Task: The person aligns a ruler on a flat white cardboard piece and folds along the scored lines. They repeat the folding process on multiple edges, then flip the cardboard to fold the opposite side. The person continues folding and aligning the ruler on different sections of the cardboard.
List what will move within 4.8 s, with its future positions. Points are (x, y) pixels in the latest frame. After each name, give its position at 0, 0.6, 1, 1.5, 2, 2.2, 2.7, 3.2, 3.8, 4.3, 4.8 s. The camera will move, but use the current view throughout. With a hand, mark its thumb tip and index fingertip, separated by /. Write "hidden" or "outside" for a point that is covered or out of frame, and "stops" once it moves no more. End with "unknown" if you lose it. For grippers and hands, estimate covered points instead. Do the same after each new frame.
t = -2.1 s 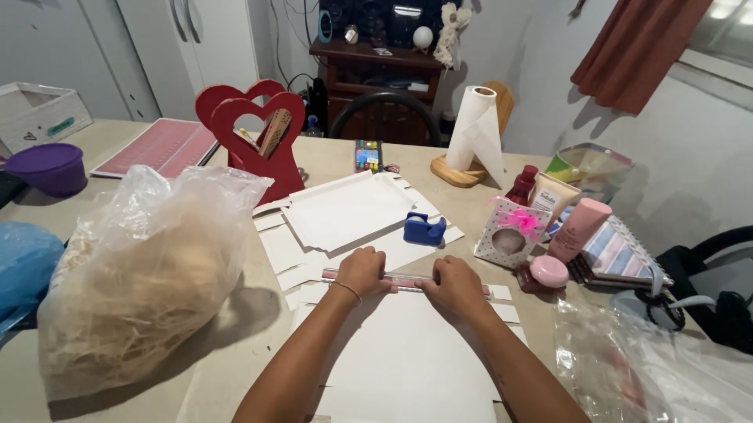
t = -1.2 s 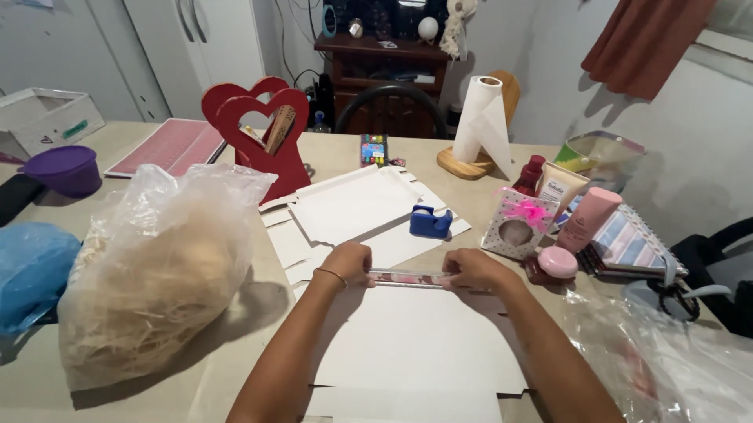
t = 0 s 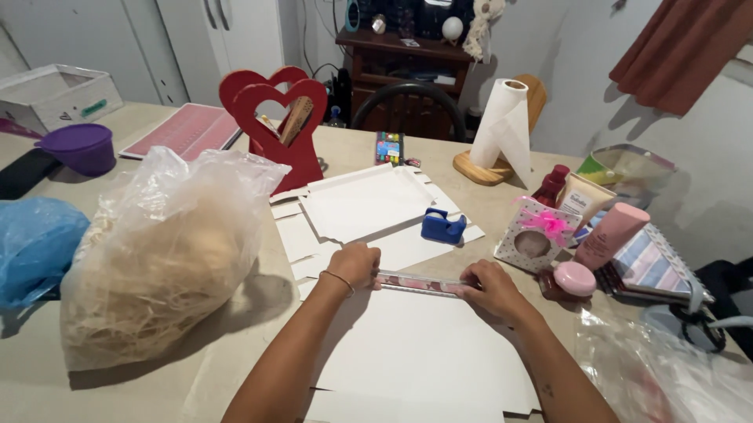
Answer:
clear ruler with pink pattern: (416, 284) (416, 285) (416, 284) (417, 284) (417, 285) (413, 286) (414, 266) (406, 306) (401, 304) (411, 309) (410, 298)
flat white cardboard box blank: (419, 369) (418, 369) (418, 368) (414, 372) (410, 375) (407, 373) (405, 375) (404, 379) (400, 378) (410, 386) (412, 372)
left hand: (377, 286)/(375, 269) (376, 284)/(373, 269) (375, 284)/(372, 271) (376, 284)/(375, 272) (377, 291)/(372, 278) (384, 297)/(375, 282) (368, 265)/(373, 244) (354, 301)/(357, 296) (360, 302)/(356, 270) (359, 307)/(367, 275) (365, 300)/(368, 271)
right hand: (459, 292)/(462, 279) (461, 300)/(462, 280) (461, 301)/(462, 282) (458, 283)/(457, 279) (457, 300)/(459, 288) (457, 302)/(459, 286) (466, 266)/(464, 259) (451, 307)/(458, 303) (452, 309)/(465, 285) (458, 316)/(465, 296) (459, 294)/(460, 263)

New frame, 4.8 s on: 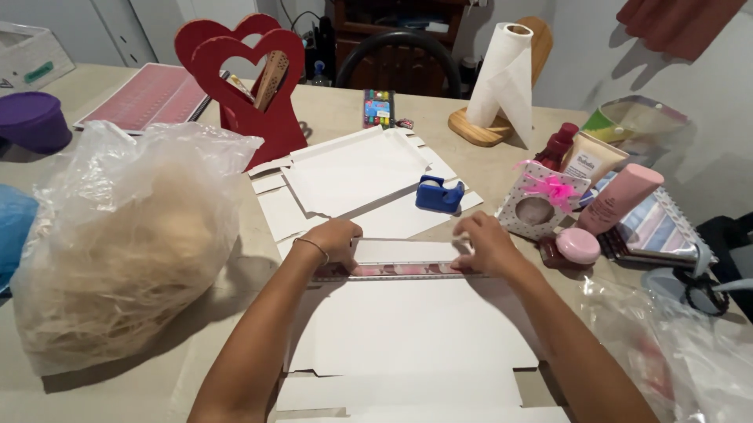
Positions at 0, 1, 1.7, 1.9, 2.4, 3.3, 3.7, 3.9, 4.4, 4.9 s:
left hand: (357, 276)/(359, 244) (355, 276)/(363, 240) (356, 276)/(363, 241) (355, 276)/(362, 242) (356, 276)/(364, 241) (377, 278)/(368, 247) (400, 243)/(398, 246) (397, 242)/(397, 244) (390, 272)/(398, 244) (389, 272)/(397, 245)
right hand: (455, 265)/(455, 233) (424, 310)/(437, 275) stops

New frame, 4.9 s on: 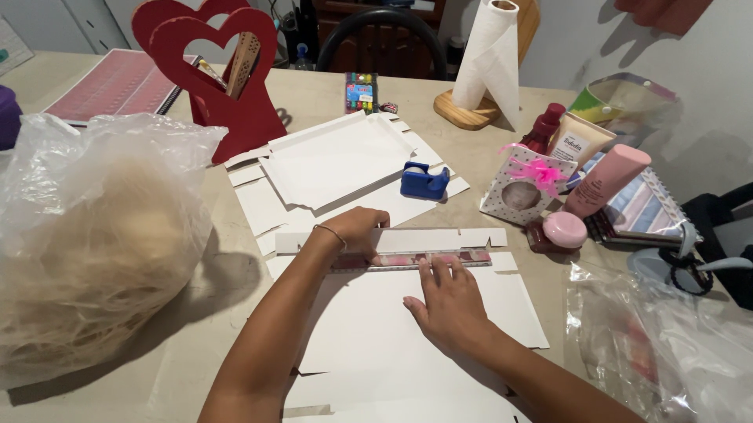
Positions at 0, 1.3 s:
right hand: (407, 298)/(423, 260) (419, 272)/(426, 262)

